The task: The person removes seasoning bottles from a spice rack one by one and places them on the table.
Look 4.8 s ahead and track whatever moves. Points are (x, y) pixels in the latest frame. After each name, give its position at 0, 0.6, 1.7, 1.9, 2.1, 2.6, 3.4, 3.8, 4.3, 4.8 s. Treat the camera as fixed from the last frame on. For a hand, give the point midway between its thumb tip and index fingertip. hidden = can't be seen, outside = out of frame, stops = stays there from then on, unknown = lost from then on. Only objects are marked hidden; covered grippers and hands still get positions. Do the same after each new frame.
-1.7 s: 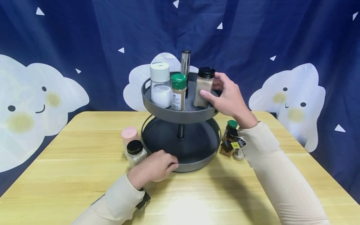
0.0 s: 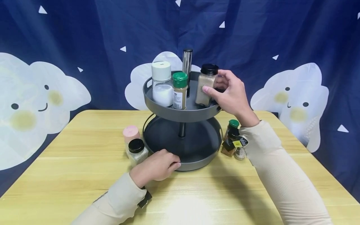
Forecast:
square black-capped jar of beige powder: (206, 86) (208, 84) (211, 79) (212, 78) (213, 77) (218, 75) (225, 73) (228, 73) (234, 74) (242, 77)
right hand: (209, 80) (209, 78) (213, 74) (213, 73) (215, 72) (220, 71) (228, 68) (231, 69) (238, 69) (246, 71)

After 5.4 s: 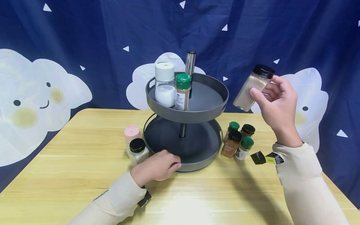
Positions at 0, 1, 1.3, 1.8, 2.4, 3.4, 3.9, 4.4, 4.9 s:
square black-capped jar of beige powder: (253, 88) (251, 113) (249, 121) (243, 133) (240, 139) (237, 153) (238, 156) stops
right hand: (258, 84) (254, 109) (251, 117) (244, 129) (241, 133) (234, 150) (234, 152) stops

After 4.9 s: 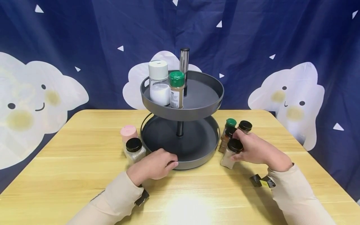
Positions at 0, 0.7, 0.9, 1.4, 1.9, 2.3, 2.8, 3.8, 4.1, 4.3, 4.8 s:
left hand: (173, 168) (173, 167) (173, 168) (176, 166) (178, 148) (169, 100) (174, 91) (174, 91) (175, 90) (175, 89) (175, 87)
right hand: (233, 150) (232, 146) (232, 137) (208, 141) (190, 158) (191, 164) stops

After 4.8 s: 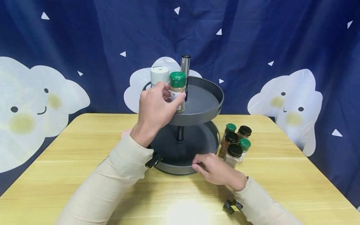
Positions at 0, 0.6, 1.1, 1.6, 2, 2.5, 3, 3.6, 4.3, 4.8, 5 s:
green-capped spice bottle with white label: (178, 92) (176, 90) (174, 88) (170, 88) (166, 87) (160, 90) (152, 93) (142, 96) (134, 102) (131, 106) (128, 107)
left hand: (176, 92) (174, 90) (173, 88) (168, 88) (164, 87) (158, 89) (149, 92) (139, 95) (131, 100) (127, 105) (124, 105)

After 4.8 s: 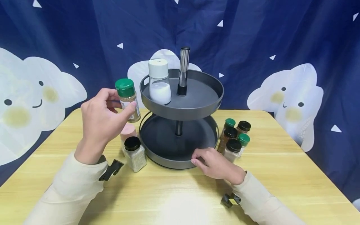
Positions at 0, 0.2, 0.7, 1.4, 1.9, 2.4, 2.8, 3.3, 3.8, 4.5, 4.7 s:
green-capped spice bottle with white label: (128, 101) (125, 102) (121, 105) (116, 113) (113, 118) (111, 123) (110, 127) (111, 136) (114, 143) (117, 148) (118, 149)
left hand: (124, 100) (121, 100) (117, 102) (112, 107) (108, 110) (105, 114) (107, 118) (108, 130) (111, 139) (114, 144) (114, 145)

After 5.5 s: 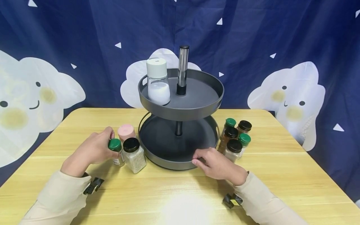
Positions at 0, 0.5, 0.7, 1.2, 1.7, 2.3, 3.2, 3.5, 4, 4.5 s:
left hand: (114, 150) (114, 151) (114, 151) (116, 149) (112, 124) (132, 107) (136, 108) (138, 108) (145, 96) (151, 89)
right hand: (191, 164) (191, 164) (192, 164) (192, 164) (192, 164) (192, 161) (195, 111) (202, 110) (208, 112) (195, 151)

